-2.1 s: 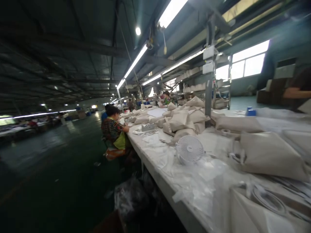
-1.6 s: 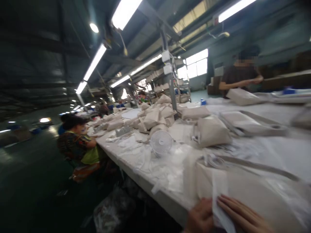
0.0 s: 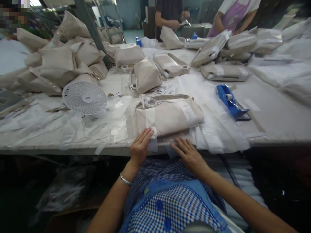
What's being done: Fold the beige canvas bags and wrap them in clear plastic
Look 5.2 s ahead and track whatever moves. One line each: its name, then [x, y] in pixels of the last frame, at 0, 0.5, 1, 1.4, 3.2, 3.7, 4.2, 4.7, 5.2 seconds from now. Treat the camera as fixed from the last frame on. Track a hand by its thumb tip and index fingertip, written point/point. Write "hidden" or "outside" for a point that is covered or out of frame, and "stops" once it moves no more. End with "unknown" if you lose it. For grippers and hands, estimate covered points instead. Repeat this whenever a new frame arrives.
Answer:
beige canvas bag with strap: [168, 116] [169, 117] [171, 116] [170, 116] [174, 109] [174, 109] [166, 118] [170, 115] [170, 115]
left hand: [145, 140]/[153, 131] [144, 140]/[153, 131] [151, 140]/[158, 133] [152, 139]/[156, 132] unknown
right hand: [181, 154]/[170, 146] [156, 156]/[150, 155] [167, 164]/[161, 163] [166, 140]/[159, 136] unknown

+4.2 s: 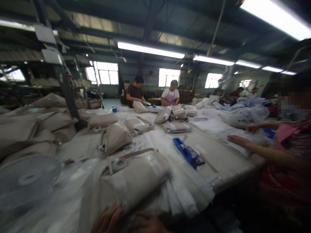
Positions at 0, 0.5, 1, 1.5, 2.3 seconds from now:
beige canvas bag with strap: [136, 178] [140, 173] [140, 173] [141, 172] [132, 178]
white wrapping strip: [119, 188] [121, 195] [121, 196] [119, 189] [120, 189]
left hand: [120, 209]/[128, 200] [119, 212]/[122, 204] [119, 218]/[124, 209] [115, 219]/[121, 202] [117, 221]/[121, 197]
right hand: outside outside [134, 219]/[124, 226] [122, 189]/[122, 188] unknown

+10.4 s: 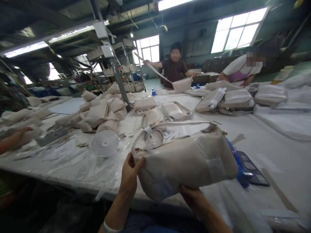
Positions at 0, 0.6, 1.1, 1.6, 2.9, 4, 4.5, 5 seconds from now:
beige canvas bag with strap: [184, 163] [194, 165] [197, 171] [186, 169] [247, 130] stops
beige canvas bag with strap: [154, 118] [154, 118] [154, 118] [154, 118] [158, 135] [157, 158] stops
white wrapping strip: [160, 181] [167, 187] [162, 187] hidden hidden hidden hidden hidden
left hand: [143, 156]/[139, 149] [175, 169]/[168, 148] [166, 157]/[166, 150] [169, 167]/[170, 160] [144, 130]/[148, 127] [143, 173]/[153, 164] [146, 170]/[158, 156] [149, 173]/[160, 167]
right hand: [180, 185]/[177, 173] [184, 192]/[184, 179] [186, 200]/[187, 187] [191, 200]/[190, 180] [186, 170]/[183, 159] [168, 168]/[158, 163] [180, 170]/[170, 157] [181, 172]/[173, 166]

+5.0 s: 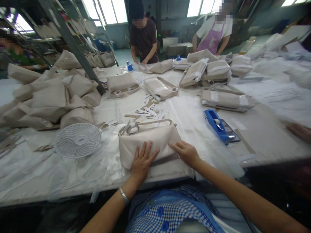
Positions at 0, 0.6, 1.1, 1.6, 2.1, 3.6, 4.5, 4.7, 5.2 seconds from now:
white foam roll: hidden hidden hidden hidden hidden hidden [304, 208] [262, 188] [163, 162]
left hand: [147, 158]/[158, 150] [127, 165]/[134, 152] [131, 170]/[135, 153] [146, 148]/[143, 138] [147, 148]/[145, 138] [155, 162]/[158, 148] [152, 161]/[158, 149] [149, 160]/[157, 148] [155, 164]/[156, 147]
right hand: [178, 150]/[170, 146] [153, 151]/[147, 139] [151, 153]/[143, 145] [149, 151]/[143, 143] [152, 148]/[148, 138] [240, 187]/[235, 183] outside [296, 218]/[285, 198] [177, 159]/[171, 155]

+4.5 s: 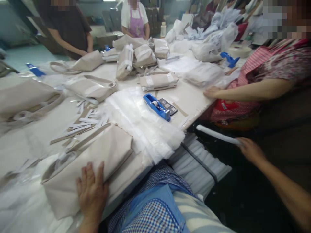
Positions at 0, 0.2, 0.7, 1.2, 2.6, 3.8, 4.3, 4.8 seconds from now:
beige canvas bag with strap: [90, 167] [92, 164] [90, 166] [91, 166] [73, 173] [69, 172] [64, 170] [68, 167]
white foam roll: [219, 135] [196, 139] [117, 172] [123, 159] [104, 162] [99, 159] [92, 156] [97, 153]
left hand: [106, 178]/[102, 164] [101, 180]/[102, 161] [105, 183]/[100, 162] [97, 184]/[101, 164] [85, 190]/[72, 183] [81, 190]/[66, 180] [74, 193]/[55, 183] [78, 187]/[61, 178]
right hand: [239, 142]/[236, 141] [213, 148]/[206, 139] [130, 159]/[123, 159] [125, 167]/[125, 166] [139, 136]/[134, 132] [111, 171]/[103, 172] unknown

